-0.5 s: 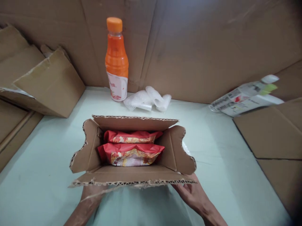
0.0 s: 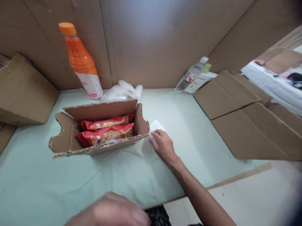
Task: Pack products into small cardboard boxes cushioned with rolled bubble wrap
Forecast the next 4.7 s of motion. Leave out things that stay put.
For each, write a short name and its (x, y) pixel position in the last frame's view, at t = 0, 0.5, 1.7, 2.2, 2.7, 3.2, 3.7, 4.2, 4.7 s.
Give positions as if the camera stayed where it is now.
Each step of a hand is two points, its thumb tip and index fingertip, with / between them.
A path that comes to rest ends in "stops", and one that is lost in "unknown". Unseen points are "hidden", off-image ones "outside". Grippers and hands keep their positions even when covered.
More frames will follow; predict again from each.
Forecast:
small cardboard box with two red snack packets: (101, 131) (101, 131) (107, 112) (105, 110) stops
bubble wrap strip: (156, 127) (152, 147) (124, 180) (123, 180) (121, 178) (119, 170) (116, 175) (113, 176) (119, 180)
right hand: (150, 138)/(149, 134) (168, 150)/(167, 154) (132, 127)/(131, 122) (129, 153)/(123, 144) (135, 207)/(127, 207) (131, 199)/(123, 193) (129, 192)/(123, 185) (120, 187)/(116, 184) (122, 187)/(123, 183)

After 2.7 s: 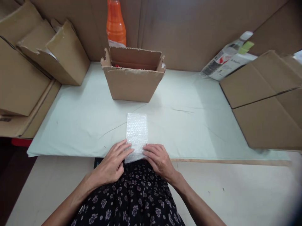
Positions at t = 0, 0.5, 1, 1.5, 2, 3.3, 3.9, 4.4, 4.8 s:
small cardboard box with two red snack packets: (134, 76) (134, 76) (134, 76) (134, 76) (134, 76) (134, 76) (95, 91) (51, 92) (61, 97)
bubble wrap strip: (137, 136) (136, 130) (133, 133) (131, 133) (137, 133) hidden hidden hidden hidden
left hand: (120, 161)/(135, 150) (126, 140)/(127, 130) (125, 140)/(127, 132) (122, 139)/(118, 131) (129, 131)/(128, 118) (112, 91)/(105, 81) (80, 114)/(74, 109) (64, 117)/(47, 114) (79, 127)/(68, 123)
right hand: (146, 154)/(141, 152) (144, 148)/(139, 142) (144, 142)/(140, 136) (137, 137)/(134, 136) (142, 132)/(141, 132) (162, 83)/(163, 79) (116, 94)/(117, 92) (74, 93)/(73, 88) (85, 126)/(80, 121)

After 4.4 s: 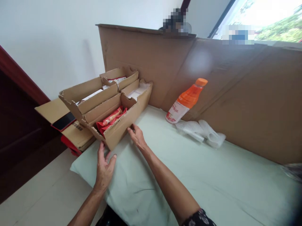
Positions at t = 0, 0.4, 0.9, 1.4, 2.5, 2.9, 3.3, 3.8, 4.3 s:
small cardboard box with two red snack packets: (113, 121) (120, 125) stops
small cardboard box with red and orange snack packets: outside outside outside hidden (193, 152) (192, 150) (197, 149) (214, 148) (214, 148)
bubble wrap strip: hidden hidden hidden hidden hidden hidden (264, 180) outside (198, 218)
left hand: (115, 152)/(103, 141) (119, 167)/(109, 154) unknown
right hand: (128, 129)/(128, 123) (122, 167)/(120, 157) outside unknown

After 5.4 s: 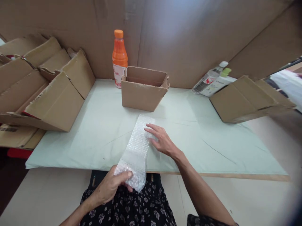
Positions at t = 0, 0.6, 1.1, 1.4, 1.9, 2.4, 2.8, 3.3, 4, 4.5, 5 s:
small cardboard box with red and orange snack packets: (144, 90) (144, 90) (144, 90) (144, 90) (144, 90) (144, 90) (144, 90) (144, 90) (148, 88) (147, 85) (164, 94)
bubble wrap strip: (137, 151) (142, 135) (143, 134) (144, 139) (143, 143) (143, 140) (141, 149) (177, 87) (139, 94) (147, 88) (159, 100)
left hand: (133, 172)/(135, 178) (131, 158)/(137, 154) (130, 152)/(138, 150) (133, 149)/(139, 146) (133, 154)/(139, 149) (133, 144)/(130, 136) (141, 152)/(139, 140) (135, 90)/(139, 81) (132, 97)/(138, 95) (125, 99)/(120, 84) (141, 107)/(137, 99)
right hand: (150, 140)/(143, 131) (144, 147)/(145, 144) (144, 154)/(148, 139) (144, 154)/(142, 145) (145, 155)/(142, 151) (145, 147)/(143, 141) (141, 152)/(141, 140) (181, 86)/(183, 82) (144, 92)/(142, 94) (177, 82)/(174, 82) (172, 107)/(172, 109)

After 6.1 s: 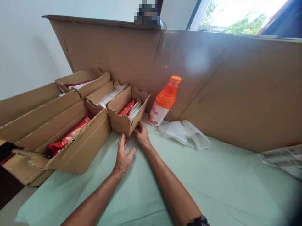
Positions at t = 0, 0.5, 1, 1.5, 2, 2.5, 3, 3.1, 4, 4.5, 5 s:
small cardboard box with white product carton: outside outside outside outside (187, 204) (175, 152) (179, 153) (180, 153) (198, 160) stops
bubble wrap strip: (196, 135) (196, 135) (196, 135) (196, 135) (196, 135) (200, 134) (204, 133) (223, 149) outside outside outside
right hand: (134, 131)/(136, 119) (138, 169)/(133, 161) outside outside outside (213, 195)/(205, 175) (221, 148)/(214, 142) (241, 160)/(228, 153) outside (228, 198)/(220, 181) (180, 224)/(174, 206)

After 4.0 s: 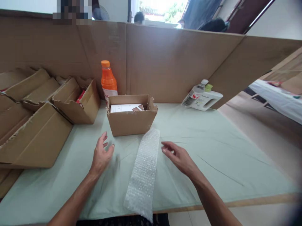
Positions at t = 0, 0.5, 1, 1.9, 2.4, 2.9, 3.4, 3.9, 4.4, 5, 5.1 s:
bubble wrap strip: (144, 173) (144, 173) (140, 182) (135, 169) (134, 159) (133, 159) (130, 162) (129, 169) (130, 175) (124, 186) (126, 185)
left hand: (113, 144)/(107, 133) (119, 130)/(112, 120) (131, 190)/(136, 178) (127, 183)/(131, 172) (124, 185)/(125, 168) (124, 193)/(130, 180) (126, 186)/(127, 175) (122, 184)/(124, 173) (122, 185)/(124, 173) (123, 189)/(117, 169) (126, 190)/(118, 168)
right hand: (162, 148)/(160, 142) (155, 129)/(153, 123) (138, 157)/(134, 150) outside/(146, 223) (141, 180)/(140, 170) (140, 190)/(135, 186) (138, 192)/(134, 185) (137, 193)/(134, 181) (135, 194)/(133, 179) (134, 196)/(135, 177) (134, 198)/(136, 176)

